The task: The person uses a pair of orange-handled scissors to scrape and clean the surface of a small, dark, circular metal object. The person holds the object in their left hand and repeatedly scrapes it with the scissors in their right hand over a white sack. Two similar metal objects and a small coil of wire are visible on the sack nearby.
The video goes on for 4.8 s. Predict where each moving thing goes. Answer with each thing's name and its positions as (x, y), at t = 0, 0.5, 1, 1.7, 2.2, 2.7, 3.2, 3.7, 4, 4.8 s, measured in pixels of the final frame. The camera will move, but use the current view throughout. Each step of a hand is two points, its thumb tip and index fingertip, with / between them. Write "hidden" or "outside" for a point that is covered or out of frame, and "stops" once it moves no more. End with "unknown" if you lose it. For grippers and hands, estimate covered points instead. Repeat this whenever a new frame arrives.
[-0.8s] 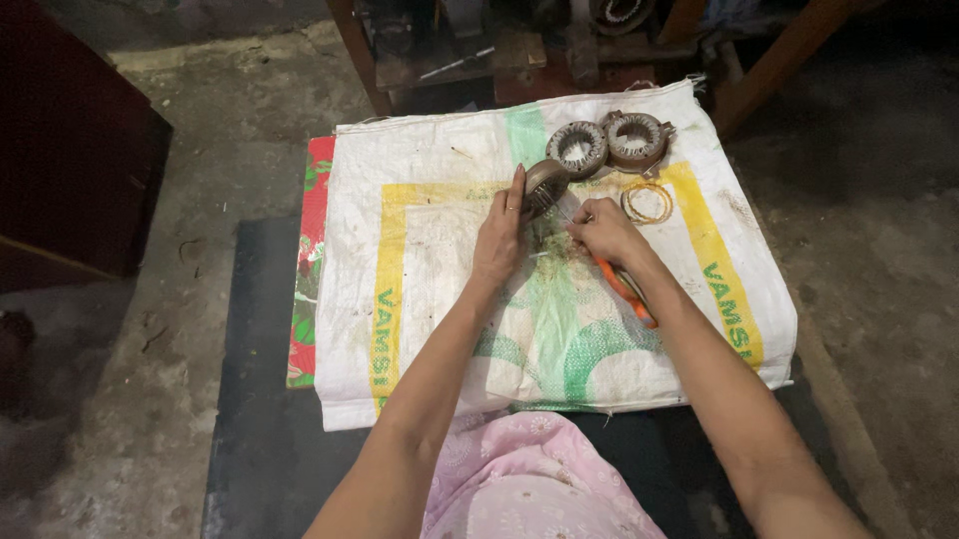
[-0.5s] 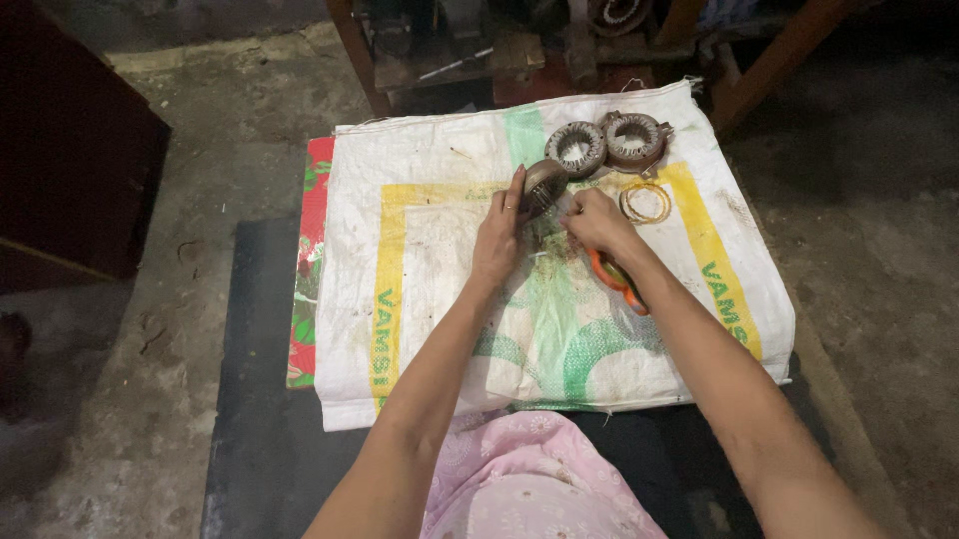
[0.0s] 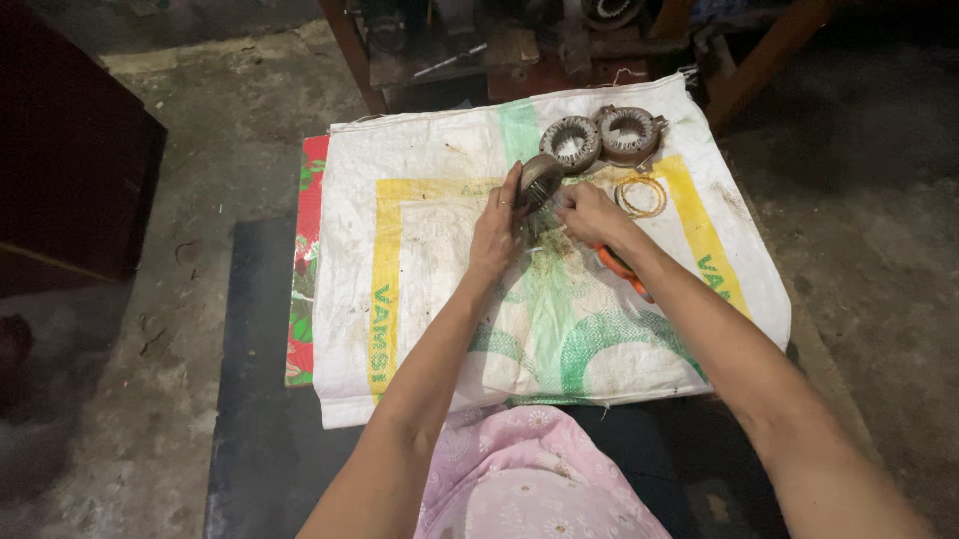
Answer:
orange-handled scissors: (593, 243) (590, 255) (597, 273) (592, 259) (584, 257) (599, 268) (601, 261) (589, 255) (590, 247) (600, 275)
right hand: (556, 212)/(564, 213) (555, 213)/(563, 217) (569, 233)/(581, 235) (557, 219)/(565, 232) (551, 219)/(562, 223) (565, 230)/(573, 243) (564, 221)/(576, 234) (559, 218)/(569, 226) (559, 212)/(565, 218) (567, 234)/(580, 237)

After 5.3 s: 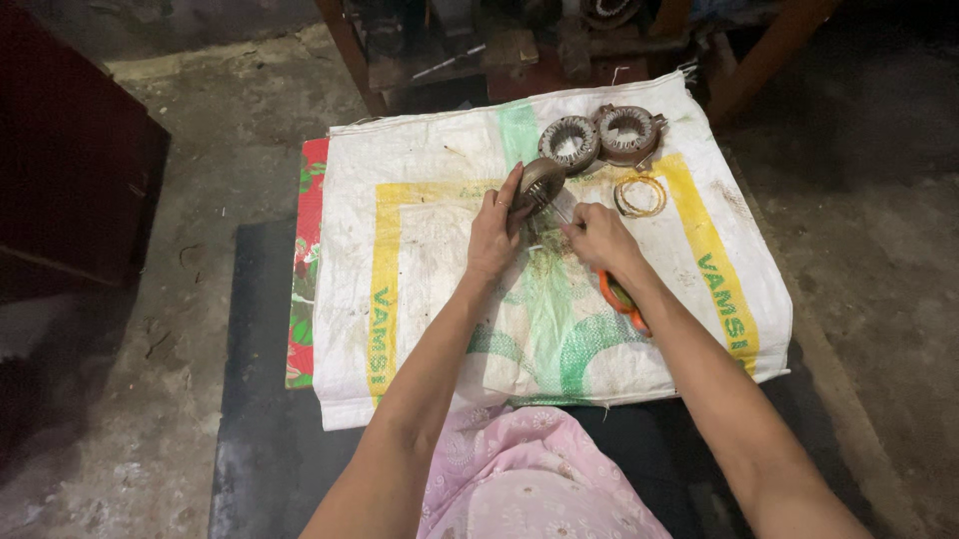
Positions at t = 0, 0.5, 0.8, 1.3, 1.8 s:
orange-handled scissors: (598, 268) (595, 257) (587, 253) (597, 248) (580, 275)
right hand: (564, 226)/(577, 231) (562, 220)/(576, 225) (569, 228)/(570, 230) (562, 228)/(558, 208) (556, 228)/(558, 229)

